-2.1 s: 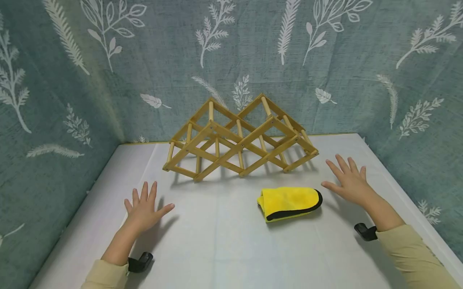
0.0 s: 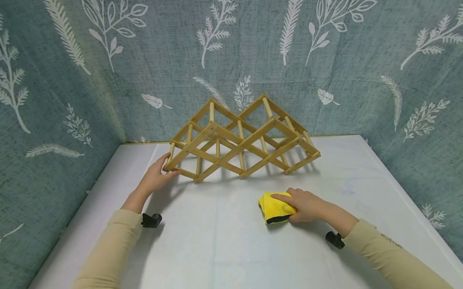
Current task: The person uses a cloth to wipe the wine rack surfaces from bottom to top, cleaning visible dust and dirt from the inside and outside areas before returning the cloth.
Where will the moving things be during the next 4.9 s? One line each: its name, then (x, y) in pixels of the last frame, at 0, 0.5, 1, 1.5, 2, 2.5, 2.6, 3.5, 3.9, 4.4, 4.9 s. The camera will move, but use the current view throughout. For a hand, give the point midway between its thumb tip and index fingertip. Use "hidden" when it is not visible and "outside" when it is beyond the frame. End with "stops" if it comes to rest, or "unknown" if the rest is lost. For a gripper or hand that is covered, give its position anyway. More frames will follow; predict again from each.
yellow cloth with black trim: (282, 207) (284, 208) (283, 207) (285, 206) (297, 182) (298, 187) (298, 187) (310, 176) (316, 173) (310, 193) (306, 193)
right hand: (274, 206) (277, 207) (278, 205) (278, 203) (291, 180) (288, 181) (288, 181) (305, 172) (311, 161) (298, 180) (295, 192)

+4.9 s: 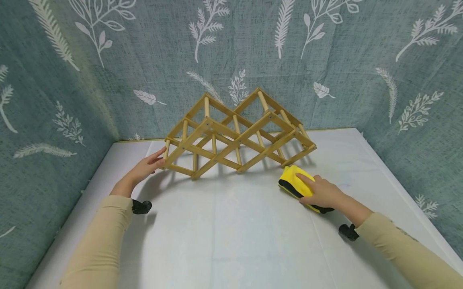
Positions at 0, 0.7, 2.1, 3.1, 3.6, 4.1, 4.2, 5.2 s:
yellow cloth with black trim: (302, 187) (302, 187) (333, 166) (323, 169) (341, 152) (302, 166) (295, 171) (256, 189)
right hand: (291, 187) (294, 184) (324, 161) (313, 164) (332, 143) (293, 162) (285, 167) (246, 184)

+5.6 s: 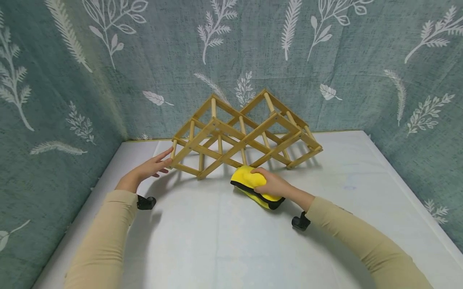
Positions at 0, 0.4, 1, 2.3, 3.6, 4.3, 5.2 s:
yellow cloth with black trim: (256, 187) (268, 179) (302, 157) (262, 178) (316, 148) (237, 185) (237, 173)
right hand: (247, 180) (259, 170) (294, 147) (253, 169) (306, 138) (227, 177) (229, 163)

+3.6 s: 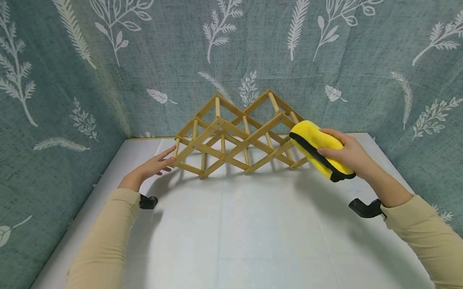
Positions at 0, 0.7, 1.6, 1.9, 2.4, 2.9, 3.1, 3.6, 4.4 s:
yellow cloth with black trim: (320, 149) (240, 185) (239, 173) (260, 158) (289, 139) (272, 155) (250, 168) (218, 189) (260, 158)
right hand: (311, 139) (230, 177) (232, 163) (252, 149) (282, 127) (264, 145) (243, 158) (209, 179) (253, 146)

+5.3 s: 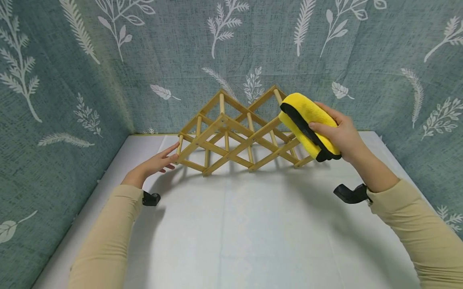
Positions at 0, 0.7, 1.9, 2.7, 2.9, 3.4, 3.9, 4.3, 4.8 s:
yellow cloth with black trim: (309, 127) (256, 157) (234, 136) (218, 162) (210, 168) (228, 145) (261, 130) (303, 131) (345, 157)
right hand: (304, 112) (249, 146) (231, 124) (213, 150) (205, 156) (225, 133) (259, 119) (304, 121) (341, 145)

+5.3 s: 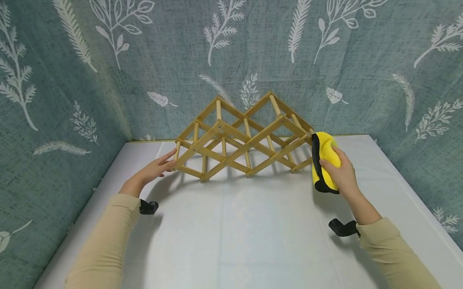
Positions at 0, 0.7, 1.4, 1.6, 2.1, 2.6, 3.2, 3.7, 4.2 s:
yellow cloth with black trim: (326, 162) (317, 159) (323, 167) (317, 162) (315, 160) (314, 160) (297, 147) (296, 147) (306, 160)
right hand: (320, 151) (312, 147) (315, 159) (309, 154) (305, 153) (306, 154) (289, 140) (289, 141) (298, 153)

